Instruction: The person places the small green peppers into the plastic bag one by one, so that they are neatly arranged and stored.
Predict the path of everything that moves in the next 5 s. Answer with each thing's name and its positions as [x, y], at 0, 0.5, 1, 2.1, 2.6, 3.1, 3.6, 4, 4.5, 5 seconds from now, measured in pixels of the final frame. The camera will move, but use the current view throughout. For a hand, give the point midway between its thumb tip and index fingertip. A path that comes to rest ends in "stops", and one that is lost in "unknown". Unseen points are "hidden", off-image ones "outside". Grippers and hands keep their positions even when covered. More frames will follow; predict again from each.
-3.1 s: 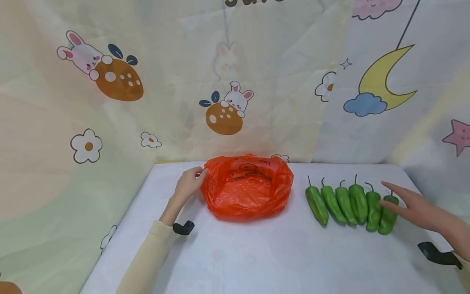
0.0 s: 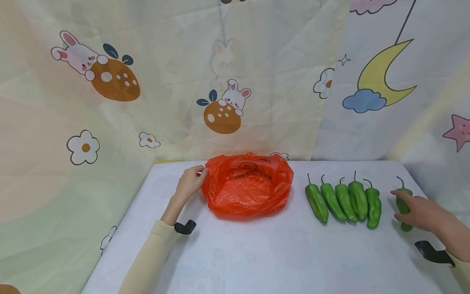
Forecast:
small green pepper: hidden hidden [399, 202] [380, 198] [370, 196] [359, 193] [353, 189] [335, 188] [312, 184] [295, 179]

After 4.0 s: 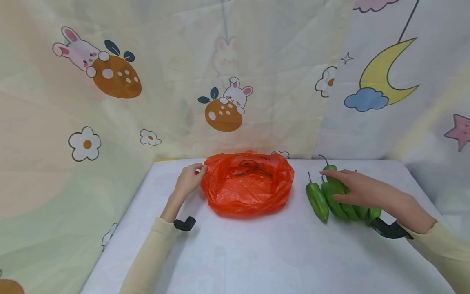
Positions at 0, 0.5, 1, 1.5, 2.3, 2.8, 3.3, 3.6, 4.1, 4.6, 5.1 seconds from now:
small green pepper: [336, 187] [313, 182] [296, 178] [272, 175] [255, 183] [243, 184] stops
right hand: [329, 188] [305, 186] [288, 183] [264, 179] [248, 186] [238, 186] [234, 185] [236, 185] [238, 186] [236, 186] [234, 185]

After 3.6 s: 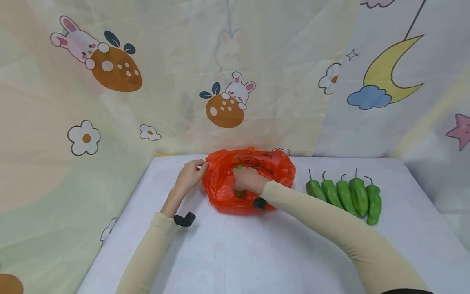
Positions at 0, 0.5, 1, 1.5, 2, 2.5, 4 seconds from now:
right hand: [237, 183] [239, 183] [237, 183] [235, 182] [238, 183] [241, 189] [246, 209]

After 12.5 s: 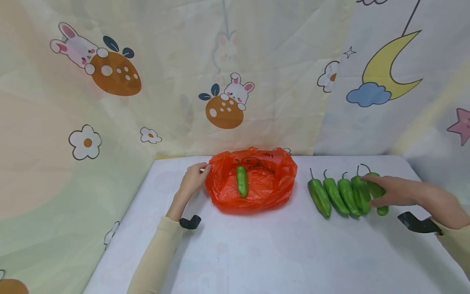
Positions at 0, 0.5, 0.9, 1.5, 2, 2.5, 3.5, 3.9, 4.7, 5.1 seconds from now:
small green pepper: [377, 194] [375, 193] [373, 192] [370, 190] [364, 188] [357, 188] [337, 188] [329, 191] [310, 187] [302, 186]
right hand: [370, 194] [366, 195] [365, 194] [362, 192] [356, 191] [349, 192] [329, 195] [319, 198] [300, 194] [291, 192]

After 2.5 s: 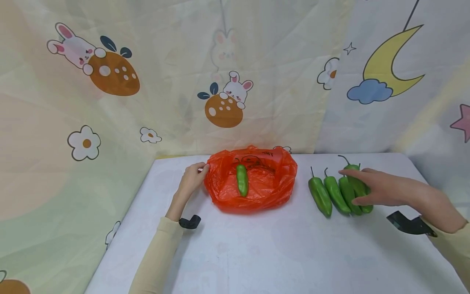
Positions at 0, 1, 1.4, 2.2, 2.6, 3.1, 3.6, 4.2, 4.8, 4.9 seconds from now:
small green pepper: [358, 187] [338, 186] [329, 190] [310, 186] [301, 185] [285, 180] [268, 180] [257, 181] [253, 178] [253, 178]
right hand: [350, 191] [329, 194] [319, 197] [300, 194] [291, 192] [275, 187] [259, 187] [250, 187] [247, 181] [247, 182]

